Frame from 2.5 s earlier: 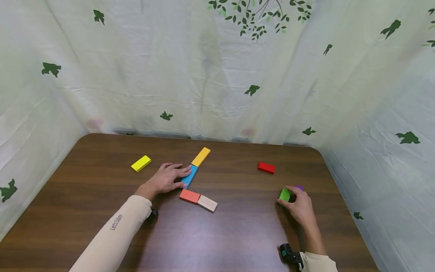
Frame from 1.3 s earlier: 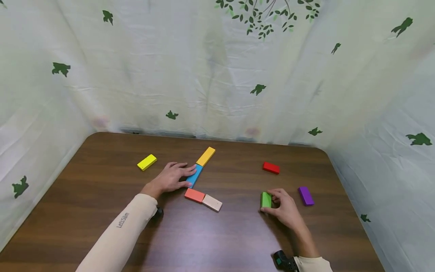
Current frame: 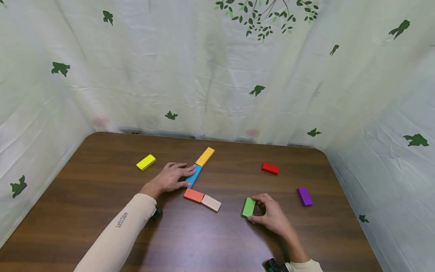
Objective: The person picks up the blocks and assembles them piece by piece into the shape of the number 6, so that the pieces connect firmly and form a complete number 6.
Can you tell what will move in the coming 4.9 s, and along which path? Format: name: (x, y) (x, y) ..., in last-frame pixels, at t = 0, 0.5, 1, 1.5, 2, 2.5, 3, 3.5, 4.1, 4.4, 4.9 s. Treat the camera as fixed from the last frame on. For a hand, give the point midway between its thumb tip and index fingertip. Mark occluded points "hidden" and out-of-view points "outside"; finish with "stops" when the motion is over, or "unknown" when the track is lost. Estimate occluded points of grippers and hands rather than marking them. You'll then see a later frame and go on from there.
green block: (249, 207) (241, 211) (237, 213) (229, 216) (224, 219) (221, 221) stops
right hand: (242, 208) (235, 212) (230, 214) (224, 217) (219, 220) (215, 222) (214, 221) (213, 222) (227, 210) (259, 193) (294, 190)

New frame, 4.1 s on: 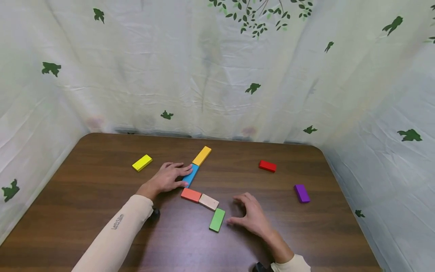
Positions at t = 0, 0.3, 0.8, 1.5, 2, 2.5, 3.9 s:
purple block: (302, 193) (302, 193) (302, 193) (302, 193) (299, 196) (294, 199) (283, 205)
right hand: (225, 209) (256, 192) (291, 187) (294, 192) (292, 194) (286, 198) (276, 206)

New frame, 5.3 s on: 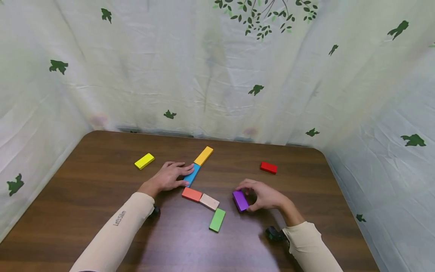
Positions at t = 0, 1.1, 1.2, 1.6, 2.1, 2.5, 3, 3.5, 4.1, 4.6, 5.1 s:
purple block: (241, 200) (220, 206) (218, 207) (208, 213) (199, 224) (196, 229) (196, 230) (197, 230) (200, 231) stops
right hand: (234, 200) (215, 206) (213, 207) (202, 213) (194, 223) (190, 228) (190, 231) (188, 234) (192, 236) (192, 235) (195, 222)

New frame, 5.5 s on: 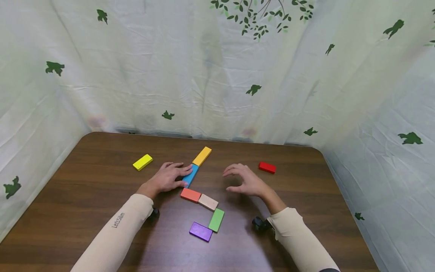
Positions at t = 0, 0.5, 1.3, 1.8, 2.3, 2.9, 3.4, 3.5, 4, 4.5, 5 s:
red block: (267, 167) (267, 167) (267, 167) (267, 167) (264, 169) (259, 172) (252, 174) (251, 175) (241, 179) (233, 183) (219, 185)
right hand: (219, 183) (254, 162) (262, 167) (262, 168) (260, 170) (254, 174) (247, 177) (246, 177) (237, 182) (229, 185) (214, 188)

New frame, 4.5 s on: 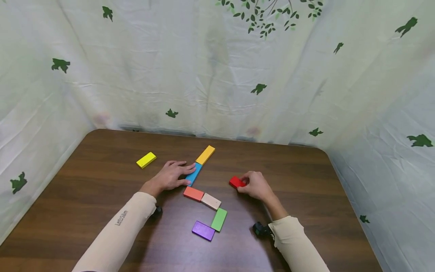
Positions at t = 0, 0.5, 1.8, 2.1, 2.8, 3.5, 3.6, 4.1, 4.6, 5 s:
red block: (237, 183) (222, 186) (188, 206) (184, 209) (183, 215) (183, 216) (183, 216) (183, 216) (182, 219) (182, 220)
right hand: (233, 185) (217, 187) (184, 208) (180, 212) (179, 218) (176, 215) (176, 215) (175, 216) (175, 219) (175, 221)

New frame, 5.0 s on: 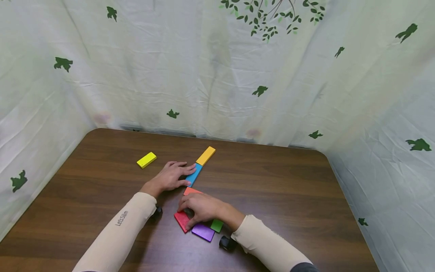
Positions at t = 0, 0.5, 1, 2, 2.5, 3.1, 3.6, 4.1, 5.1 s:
right hand: (175, 221) (176, 222) (176, 222) (180, 214) (186, 206) (175, 218) (178, 221) (174, 218) (175, 223)

